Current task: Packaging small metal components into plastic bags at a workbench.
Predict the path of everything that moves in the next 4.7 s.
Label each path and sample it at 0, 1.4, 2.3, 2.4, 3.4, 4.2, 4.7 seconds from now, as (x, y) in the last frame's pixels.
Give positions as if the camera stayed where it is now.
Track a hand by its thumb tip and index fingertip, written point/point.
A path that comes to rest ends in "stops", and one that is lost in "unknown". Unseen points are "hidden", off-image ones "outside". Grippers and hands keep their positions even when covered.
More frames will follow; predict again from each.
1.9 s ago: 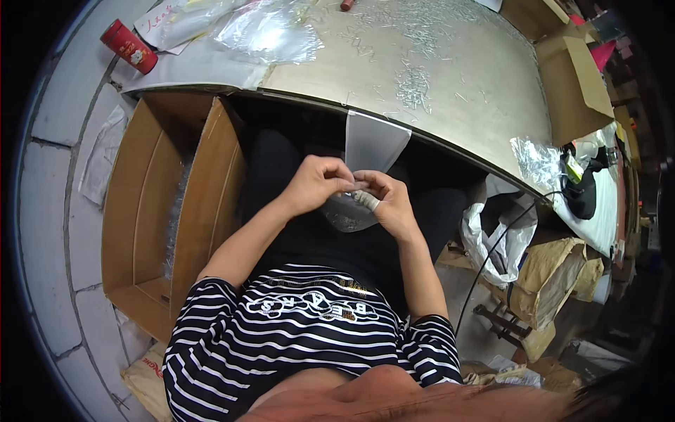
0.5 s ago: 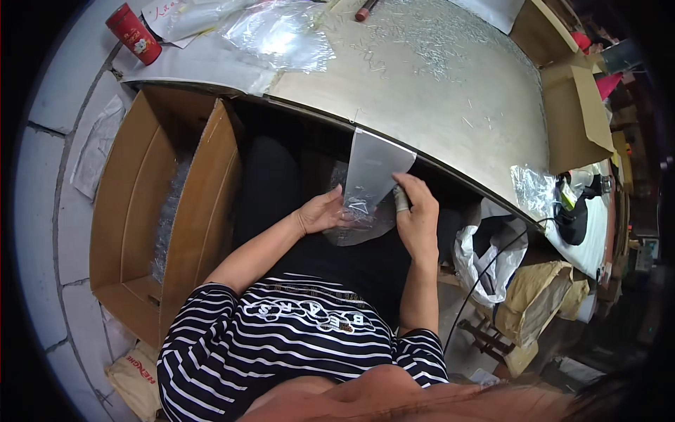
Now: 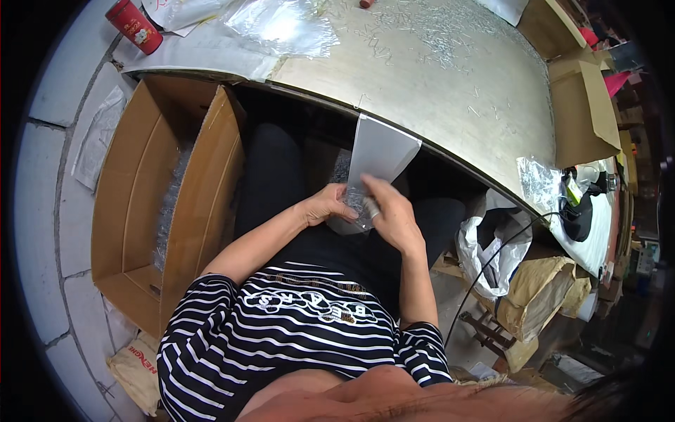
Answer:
small clear plastic bag: (356, 211) (346, 210) (365, 195) (366, 194) (530, 165) (530, 173) (530, 173)
small clear plastic bag: hidden hidden (349, 221) (349, 220) (337, 207) (355, 193) (350, 218)
left hand: (356, 217)/(363, 200) (354, 212)/(359, 199) (359, 208)/(360, 206) (358, 208)/(359, 209) (337, 177)/(341, 191) (348, 171)/(353, 177) (354, 193)/(358, 193)
right hand: (370, 207)/(362, 189) (358, 207)/(352, 194) (376, 181)/(376, 179) (381, 178)/(381, 177) (532, 174)/(534, 167) (438, 112)/(439, 88) (361, 202)/(362, 187)

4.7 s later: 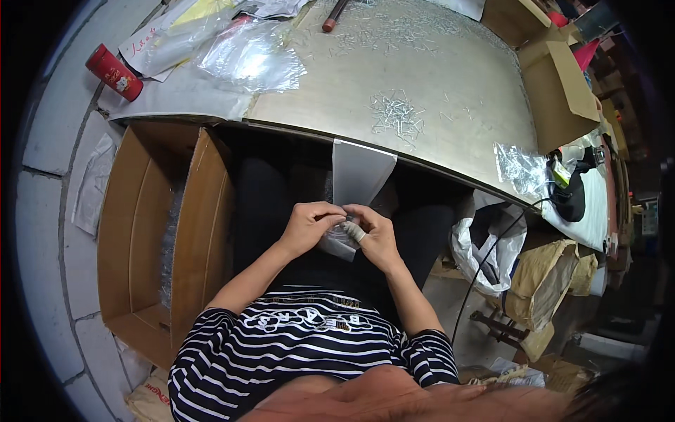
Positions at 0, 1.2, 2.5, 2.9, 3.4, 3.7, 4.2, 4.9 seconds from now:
small clear plastic bag: (340, 238) (346, 214) (340, 247) (341, 230) (382, 200) (479, 151) (500, 163) (500, 163)
bunch of small metal pins: (395, 114) (395, 114) (342, 249) hidden hidden hidden hidden hidden
left hand: (340, 214)/(344, 213) (341, 187)/(359, 193) (345, 235)/(354, 232) (339, 207)/(355, 207) (336, 211)/(347, 211) (331, 208)/(340, 210) (315, 110)/(296, 81) (310, 129)/(312, 122)
right hand: (349, 222)/(347, 207) (429, 98)/(433, 86) (358, 227)/(350, 216) (354, 218)/(353, 211) (398, 186)/(398, 189) (489, 170)/(490, 158) (392, 43)/(396, 28) (396, 111)/(397, 91)

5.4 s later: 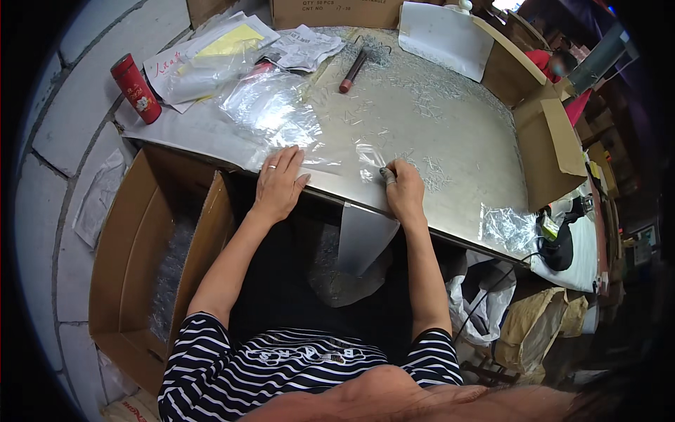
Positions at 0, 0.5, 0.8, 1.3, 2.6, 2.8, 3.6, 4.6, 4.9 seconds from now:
small clear plastic bag: (370, 161) (370, 190) (343, 259) (346, 280) (347, 275) (340, 282) (341, 287) (351, 275) (346, 280)
bunch of small metal pins: (425, 172) (425, 172) (425, 172) (425, 172) (381, 184) (362, 200) (341, 288) hidden hidden
left hand: (307, 175)/(301, 152) (324, 180)/(320, 161) (347, 243)/(347, 237) (340, 268)/(342, 268) (343, 245)/(355, 251) (316, 237)/(339, 261) (343, 299)/(351, 283) (353, 284)/(357, 278) (350, 280)/(355, 272)
right hand: (385, 172)/(389, 170) (385, 200)/(386, 195) (363, 258)/(362, 241) (354, 276)/(351, 261) (375, 172)/(375, 153) (365, 208)/(361, 185) (367, 268)/(362, 258) (358, 261)/(357, 256) (366, 263)/(365, 259)

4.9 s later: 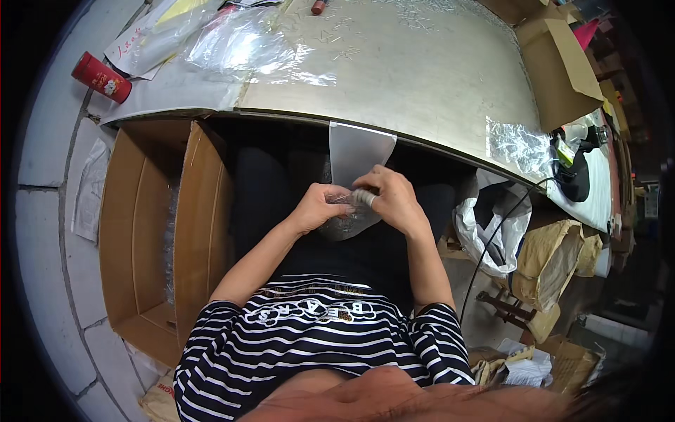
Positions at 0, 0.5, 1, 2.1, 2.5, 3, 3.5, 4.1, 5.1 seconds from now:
small clear plastic bag: (346, 209) (417, 166) (486, 130) stops
small clear plastic bag: (312, 77) (312, 77) (318, 73) (347, 191) (350, 222) (346, 208) (348, 212) (347, 220) (389, 150)
bunch of small metal pins: hidden hidden hidden (389, 85) (389, 85) (375, 75) (349, 206) (349, 224) hidden
left hand: (351, 209)/(356, 200) (346, 193)/(353, 190) (330, 123)/(322, 89) (341, 174)/(346, 173) (340, 203)/(331, 200) (339, 175)/(350, 184) (321, 172)/(354, 195) (349, 208)/(355, 212) (362, 179)/(360, 184)
right hand: (366, 189)/(364, 184) (433, 156)/(431, 151) (449, 63)/(448, 49) (355, 180)/(354, 165) (370, 203)/(369, 198) (379, 108)/(380, 82) (398, 186)/(391, 165) (361, 200)/(358, 185) (417, 138)/(418, 136)

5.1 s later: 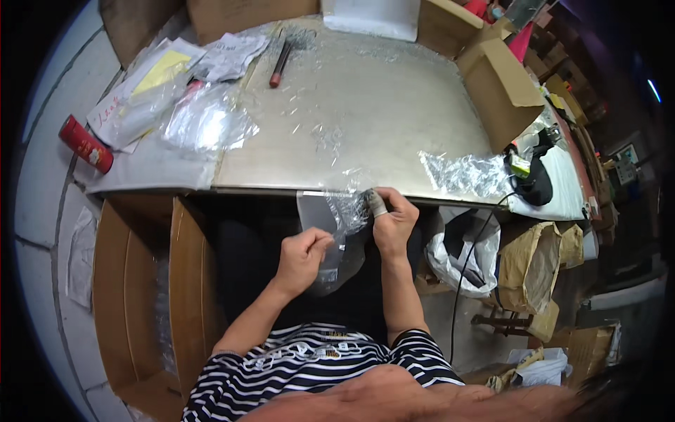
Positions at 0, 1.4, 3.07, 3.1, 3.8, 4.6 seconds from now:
small clear plastic bag: (349, 209) (423, 172) (423, 172) (423, 172) (423, 172) hidden
small clear plastic bag: (328, 264) (298, 248) (323, 266) (324, 268) (322, 274) (413, 179)
bunch of small metal pins: (329, 140) (310, 139) (321, 261) (323, 265) hidden hidden
left hand: (329, 239)/(329, 244) (290, 232)/(292, 233) (304, 241)/(332, 249) (309, 247)/(332, 249) (307, 251)/(330, 264) (385, 192)/(379, 171)
right hand: (372, 193)/(372, 192) (308, 143)/(306, 126) (354, 237)/(344, 223) (354, 240)/(344, 227) (339, 262)/(335, 247) (420, 180)/(425, 182)

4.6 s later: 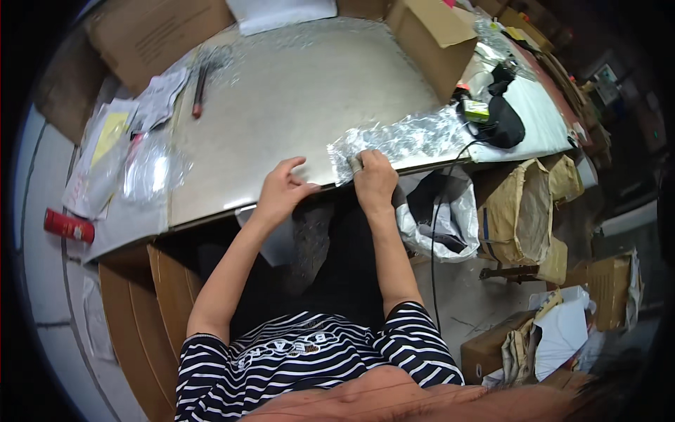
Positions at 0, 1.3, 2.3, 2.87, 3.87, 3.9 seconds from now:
stack of filled plastic bags: (406, 141) (401, 141) (383, 137) (363, 137) (351, 139) (351, 137)
left hand: (315, 185)/(307, 164) (360, 164)/(345, 133) (370, 162)/(352, 125) (367, 157)/(344, 116) (360, 157)/(340, 122) (361, 157)/(341, 123)
right hand: (353, 160)/(360, 160) (450, 116)/(451, 113) (414, 116)/(416, 119) (366, 109)/(372, 111) (352, 147)/(351, 122) (353, 148)/(351, 122)

